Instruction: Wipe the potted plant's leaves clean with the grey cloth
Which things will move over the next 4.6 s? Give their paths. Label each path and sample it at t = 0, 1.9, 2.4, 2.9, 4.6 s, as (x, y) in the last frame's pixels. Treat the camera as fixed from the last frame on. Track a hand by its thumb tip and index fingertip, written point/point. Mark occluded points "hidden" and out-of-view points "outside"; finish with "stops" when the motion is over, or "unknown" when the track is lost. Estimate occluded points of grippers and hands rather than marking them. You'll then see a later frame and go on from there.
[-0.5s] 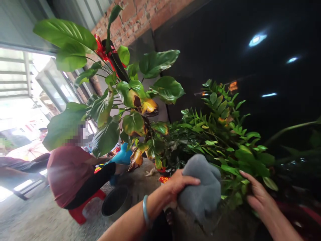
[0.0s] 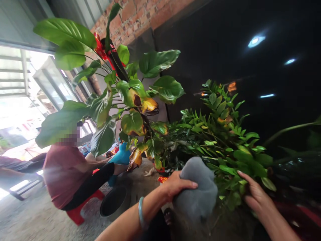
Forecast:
grey cloth: (197, 189) (163, 157) (170, 152) (182, 140) (196, 203)
left hand: (198, 184)/(196, 178) (164, 158)/(164, 159) (170, 154)/(169, 155) (181, 145)/(178, 143) (188, 211)/(189, 199)
right hand: (231, 173)/(233, 171) (231, 169)/(234, 168) (232, 168)/(235, 168) (230, 170)/(235, 170) (235, 169)/(250, 169)

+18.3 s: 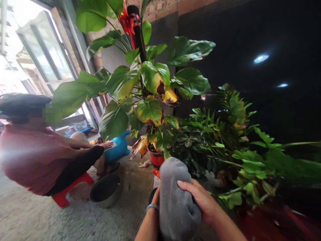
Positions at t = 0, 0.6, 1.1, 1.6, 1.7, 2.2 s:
grey cloth: (178, 199) (186, 192) (192, 208) (199, 186) (194, 201) (193, 193)
right hand: (179, 182)/(180, 182) (188, 178)/(188, 179) (197, 189)/(199, 194) (200, 177)/(200, 179) (199, 184)/(198, 185) (197, 182)/(197, 184)

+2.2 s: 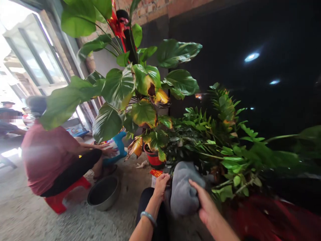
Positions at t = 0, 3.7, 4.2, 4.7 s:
grey cloth: (186, 189) (223, 149) (219, 147) (221, 158)
left hand: (172, 174)/(169, 177) (226, 153)/(220, 147) (220, 152)/(216, 148) (221, 161)/(216, 157)
right hand: (189, 178)/(189, 180) (228, 173)/(235, 179) (232, 173)/(240, 179) (237, 175)/(238, 174)

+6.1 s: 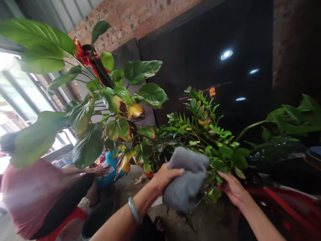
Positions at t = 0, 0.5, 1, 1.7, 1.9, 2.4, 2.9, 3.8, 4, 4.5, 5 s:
grey cloth: (186, 179) (175, 172) (174, 180) (157, 151) (170, 198) (171, 192) (164, 183) (146, 160) (165, 189) (168, 181) (175, 163)
left hand: (186, 173)/(185, 169) (175, 168)/(175, 164) (172, 174)/(172, 170) (158, 156)/(158, 154) (171, 187)/(172, 182) (172, 185)/(172, 181) (162, 179)/(164, 178) (146, 161)/(148, 161) (160, 183)/(164, 185) (168, 176)/(167, 175) (176, 164)/(174, 162)

